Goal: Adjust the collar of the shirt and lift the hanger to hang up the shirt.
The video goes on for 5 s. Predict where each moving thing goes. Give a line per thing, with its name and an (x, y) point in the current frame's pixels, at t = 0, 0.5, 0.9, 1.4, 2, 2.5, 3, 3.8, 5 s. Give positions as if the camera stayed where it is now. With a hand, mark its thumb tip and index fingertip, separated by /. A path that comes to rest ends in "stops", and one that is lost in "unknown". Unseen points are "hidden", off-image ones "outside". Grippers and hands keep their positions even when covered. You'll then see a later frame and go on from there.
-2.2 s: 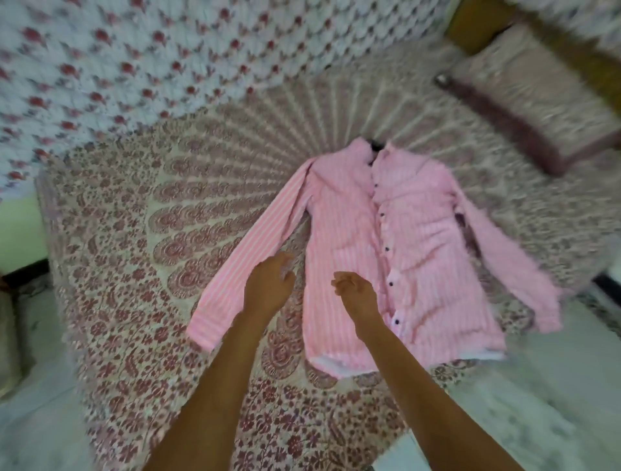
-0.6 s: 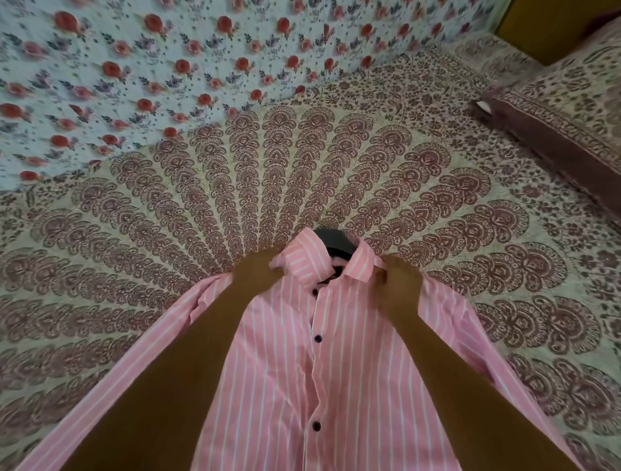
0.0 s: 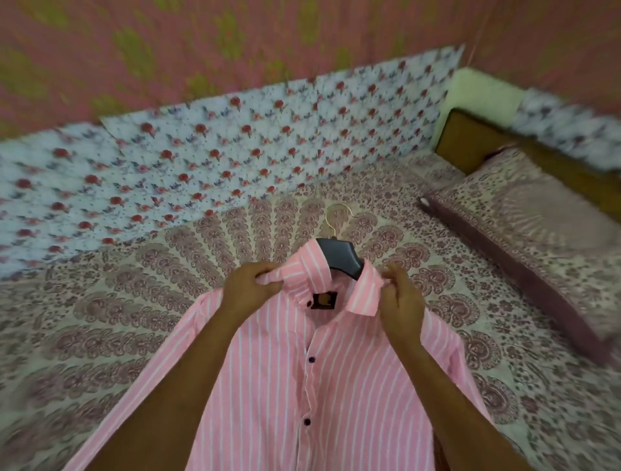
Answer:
pink striped shirt: (315, 379) outside hidden hidden hidden outside outside outside outside
black hanger with metal hook: (339, 255) hidden hidden hidden hidden outside (353, 359) (351, 337) (338, 360)
left hand: (283, 283)/(281, 269) (158, 319)/(173, 257) unknown
right hand: (391, 282)/(384, 262) (449, 317)/(471, 253) unknown

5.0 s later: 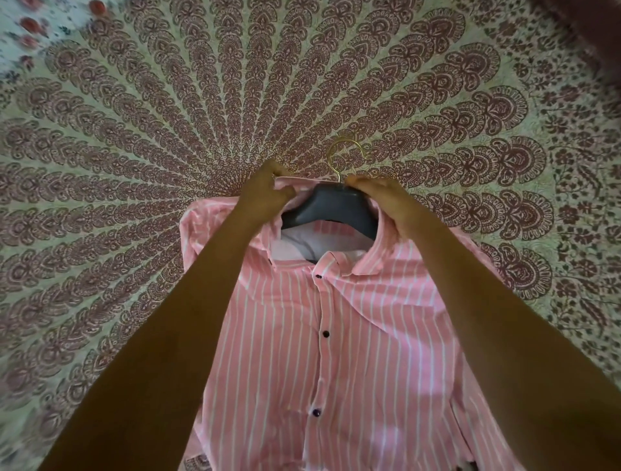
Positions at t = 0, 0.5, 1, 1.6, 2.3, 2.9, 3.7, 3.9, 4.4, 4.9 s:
pink striped shirt: (335, 345) (329, 343) (328, 348) (330, 348) (330, 339) (330, 329) hidden hidden hidden hidden
black hanger with metal hook: (337, 204) (337, 204) (337, 204) (332, 194) (338, 188) (348, 190) hidden hidden hidden hidden
left hand: (298, 188)/(292, 179) (288, 188)/(285, 191) (269, 209)/(269, 200) (289, 253)/(291, 244) (323, 191)/(316, 198) (300, 212)/(286, 190) unknown
right hand: (346, 179)/(342, 188) (337, 171)/(341, 184) (351, 164)/(351, 174) (349, 209)/(361, 178) (371, 196)/(363, 184) (364, 222)/(378, 206) unknown

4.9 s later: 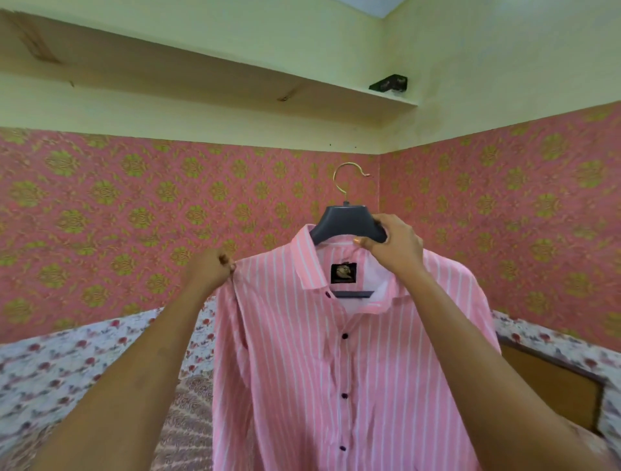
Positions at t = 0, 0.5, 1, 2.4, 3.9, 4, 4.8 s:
pink striped shirt: (349, 364) (353, 369) (353, 370) (350, 361) (326, 372) (326, 373) (355, 373)
left hand: (229, 265)/(226, 274) (239, 266)/(240, 273) (306, 262)/(314, 239) (316, 248)/(317, 231) (306, 245)/(303, 233) (304, 246)/(302, 234) (324, 246)/(319, 245)
right hand: (356, 237)/(367, 221) (359, 243)/(366, 226) (366, 237)/(376, 225) (434, 227)/(428, 231) (369, 244)/(386, 238) (364, 253)/(383, 264) (369, 253)/(404, 267)

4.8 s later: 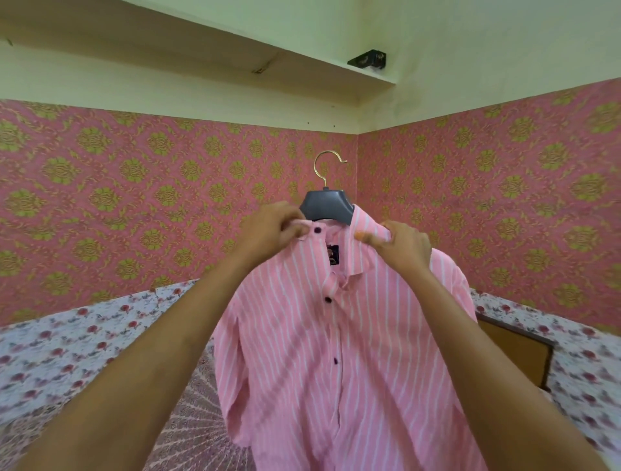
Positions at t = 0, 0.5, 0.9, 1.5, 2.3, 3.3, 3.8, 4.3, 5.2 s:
pink striped shirt: (340, 350) (333, 346) (342, 349) (424, 380) outside hidden hidden hidden hidden
black hanger with metal hook: (326, 205) (333, 196) (345, 195) (437, 181) outside hidden hidden hidden hidden
left hand: (307, 226)/(303, 225) (286, 233)/(278, 204) (299, 232)/(302, 224) (379, 225)/(378, 218) outside unknown
right hand: (352, 232)/(387, 246) (366, 225)/(392, 236) (385, 225)/(403, 234) (520, 231)/(539, 215) unknown

